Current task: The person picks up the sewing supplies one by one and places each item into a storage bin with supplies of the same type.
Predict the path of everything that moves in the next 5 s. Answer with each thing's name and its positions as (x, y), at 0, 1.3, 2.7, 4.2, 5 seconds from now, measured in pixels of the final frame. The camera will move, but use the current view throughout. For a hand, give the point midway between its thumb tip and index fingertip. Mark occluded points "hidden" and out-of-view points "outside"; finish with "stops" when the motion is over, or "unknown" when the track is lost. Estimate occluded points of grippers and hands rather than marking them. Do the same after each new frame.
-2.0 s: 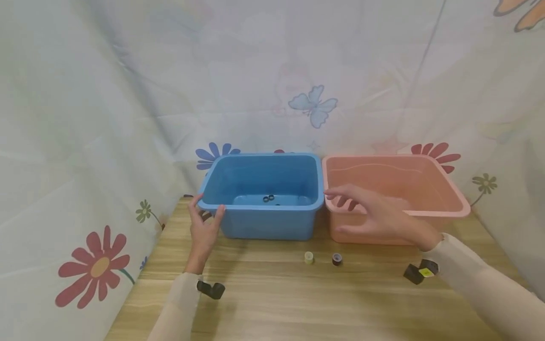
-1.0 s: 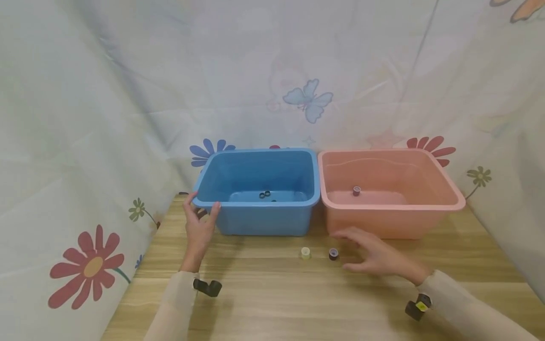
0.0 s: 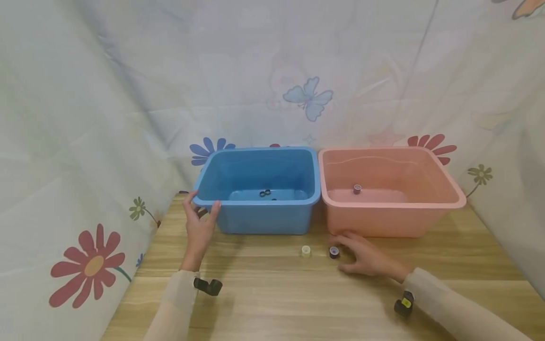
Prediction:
dark purple thread spool: (334, 252) (339, 257) (346, 249) (371, 189) (380, 150)
right hand: (327, 252) (330, 257) (337, 248) (363, 192) (370, 156)

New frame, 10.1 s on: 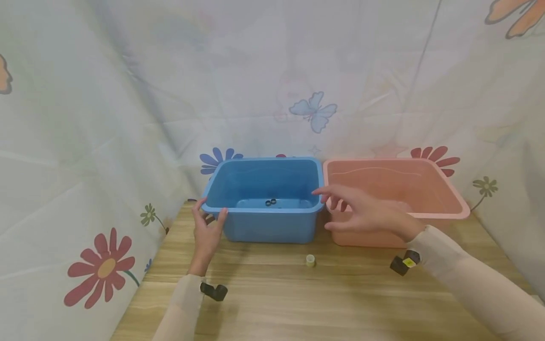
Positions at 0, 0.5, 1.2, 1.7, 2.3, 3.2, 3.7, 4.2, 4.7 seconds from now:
pale yellow thread spool: (310, 260) (310, 260) (310, 260) (310, 260) (311, 262) (312, 263) (314, 258) (322, 244) (340, 199)
right hand: (312, 210) (300, 236) (300, 255) (301, 256) (304, 261) (306, 263) (307, 257) (315, 243) (333, 201)

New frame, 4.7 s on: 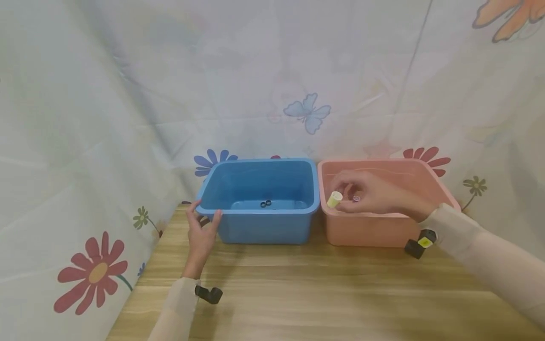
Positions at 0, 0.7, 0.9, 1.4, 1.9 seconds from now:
pale yellow thread spool: (334, 199) (352, 166) (357, 163) (369, 160) (378, 162)
right hand: (328, 202) (344, 170) (348, 167) (360, 163) (367, 164)

